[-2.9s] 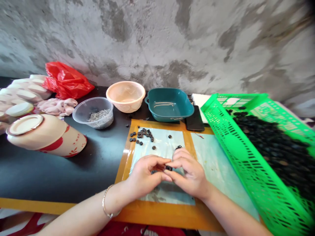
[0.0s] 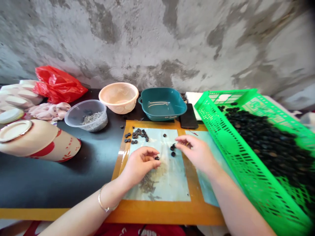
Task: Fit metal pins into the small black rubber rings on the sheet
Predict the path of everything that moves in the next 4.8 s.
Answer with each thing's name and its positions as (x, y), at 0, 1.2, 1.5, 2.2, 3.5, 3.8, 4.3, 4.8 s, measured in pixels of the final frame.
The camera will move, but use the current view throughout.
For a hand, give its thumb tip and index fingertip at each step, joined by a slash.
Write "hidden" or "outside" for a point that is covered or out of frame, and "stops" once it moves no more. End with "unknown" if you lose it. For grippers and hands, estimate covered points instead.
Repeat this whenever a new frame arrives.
black round cap: (173, 154) (164, 159) (163, 161) (163, 164) (159, 165) (159, 166) (162, 165) (162, 168)
left hand: (161, 162)/(158, 155) (159, 162)/(158, 158) (159, 163)/(160, 159) (160, 163)/(160, 160) (159, 159)/(156, 164) (160, 159)/(159, 164) (166, 177)/(163, 158) (165, 173)/(163, 163)
right hand: (176, 145)/(175, 141) (164, 162)/(163, 158) (164, 164)/(163, 159) (161, 167)/(163, 162) (160, 168)/(152, 154) (160, 168)/(152, 157) (163, 168)/(158, 162) (164, 169)/(159, 167)

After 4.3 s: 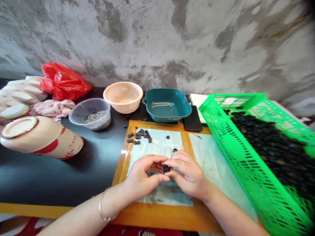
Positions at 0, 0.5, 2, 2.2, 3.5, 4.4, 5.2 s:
small black rubber ring: hidden hidden hidden hidden (158, 155) (162, 161) (162, 159)
left hand: (170, 180)/(167, 160) (169, 176)/(167, 165) (151, 142)/(151, 141) (152, 144)/(154, 144) (157, 158)/(161, 154) (161, 163)/(167, 157) (162, 165)/(168, 159)
right hand: (167, 172)/(162, 165) (168, 173)/(164, 170) (169, 170)/(169, 173) (169, 164)/(169, 167) (163, 157)/(162, 156) (165, 162)/(166, 153) (165, 162)/(164, 154)

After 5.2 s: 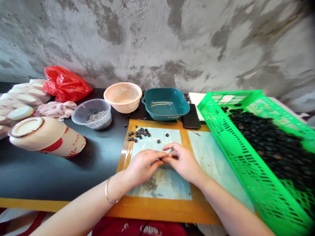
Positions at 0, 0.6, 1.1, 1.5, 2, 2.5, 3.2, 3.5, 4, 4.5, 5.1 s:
black round cap: hidden hidden (174, 154) (175, 154) (168, 154) (167, 155) (166, 156) (165, 157) (162, 158) (161, 161) (160, 161)
left hand: (161, 161)/(167, 155) (161, 156)/(162, 152) (162, 153)/(160, 149) (161, 152)/(158, 148) (164, 158)/(162, 154) (163, 158)/(161, 153) (164, 159)/(162, 155) (164, 158)/(162, 156) (164, 155)/(161, 159) (165, 156)/(162, 162) (164, 157)/(159, 161)
right hand: (164, 158)/(163, 151) (163, 152)/(165, 156) (179, 145)/(179, 141) (175, 158)/(174, 155) (170, 157)/(165, 152) (167, 159)/(167, 154) (166, 160)/(165, 156) (165, 161)/(164, 157) (164, 162)/(163, 157) (163, 164)/(166, 163) (161, 165)/(156, 158)

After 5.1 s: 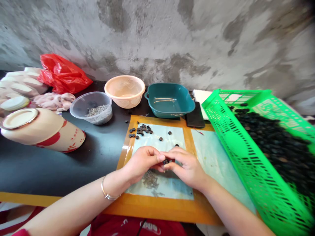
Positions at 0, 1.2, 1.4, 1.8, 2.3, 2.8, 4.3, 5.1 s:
black round cap: (166, 161) (173, 159) (210, 140) hidden hidden hidden hidden hidden
small black rubber ring: (161, 139) (161, 139) (160, 140) (158, 142) (156, 145) (157, 147) (165, 155) (165, 152)
left hand: (168, 156)/(162, 160) (174, 167)/(173, 151) (162, 147)/(164, 138) (158, 147)/(168, 143) (156, 147)/(161, 145) (159, 150)/(159, 144) (169, 158)/(165, 153) (167, 156)/(162, 152)
right hand: (164, 164)/(159, 156) (169, 162)/(165, 156) (215, 143)/(207, 135) (172, 157)/(169, 153) (155, 173)/(155, 175) (163, 165)/(163, 168) (168, 150)/(170, 153) (167, 151)/(166, 151)

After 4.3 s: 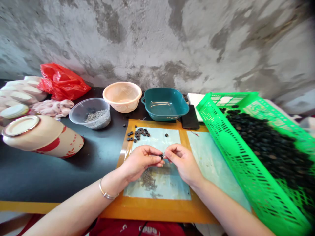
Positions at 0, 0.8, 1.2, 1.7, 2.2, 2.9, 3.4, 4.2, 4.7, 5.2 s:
small black rubber ring: (161, 156) (162, 154) (159, 152) (159, 152) (158, 151) (146, 138) (149, 142) (160, 154) (157, 149) (158, 150)
black round cap: (173, 148) (173, 148) (173, 148) (177, 148) (179, 147) (181, 146) (181, 146) (181, 146) (182, 145) (171, 149)
left hand: (164, 159)/(161, 154) (163, 157)/(159, 153) (162, 154)/(157, 150) (162, 154)/(158, 151) (162, 154)/(157, 151) (147, 139)/(145, 137) (151, 142)/(150, 141) (160, 157)/(160, 154) (158, 150)/(156, 147) (159, 152)/(158, 148)
right hand: (164, 151)/(166, 154) (164, 152)/(163, 152) (175, 152)/(174, 145) (173, 150)/(170, 146) (167, 149)/(167, 152) (152, 169)/(152, 169) (157, 165)/(156, 166) (162, 156)/(162, 153) (179, 150)/(179, 142) (171, 153)/(170, 146)

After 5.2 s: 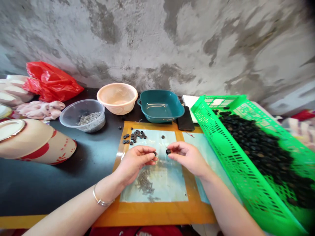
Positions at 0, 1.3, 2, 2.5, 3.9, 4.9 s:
black round cap: (168, 151) (160, 159) (159, 161) (159, 163) (161, 165) hidden
left hand: (157, 155)/(155, 151) (159, 160)/(158, 158) (158, 159)/(158, 160) (160, 159)/(160, 163) (163, 171)/(164, 161) (146, 149)/(150, 146)
right hand: (168, 155)/(167, 148) (159, 163)/(160, 157) (160, 163)/(158, 160) (159, 165)/(161, 163) (162, 165)/(159, 165) (152, 173)/(149, 172)

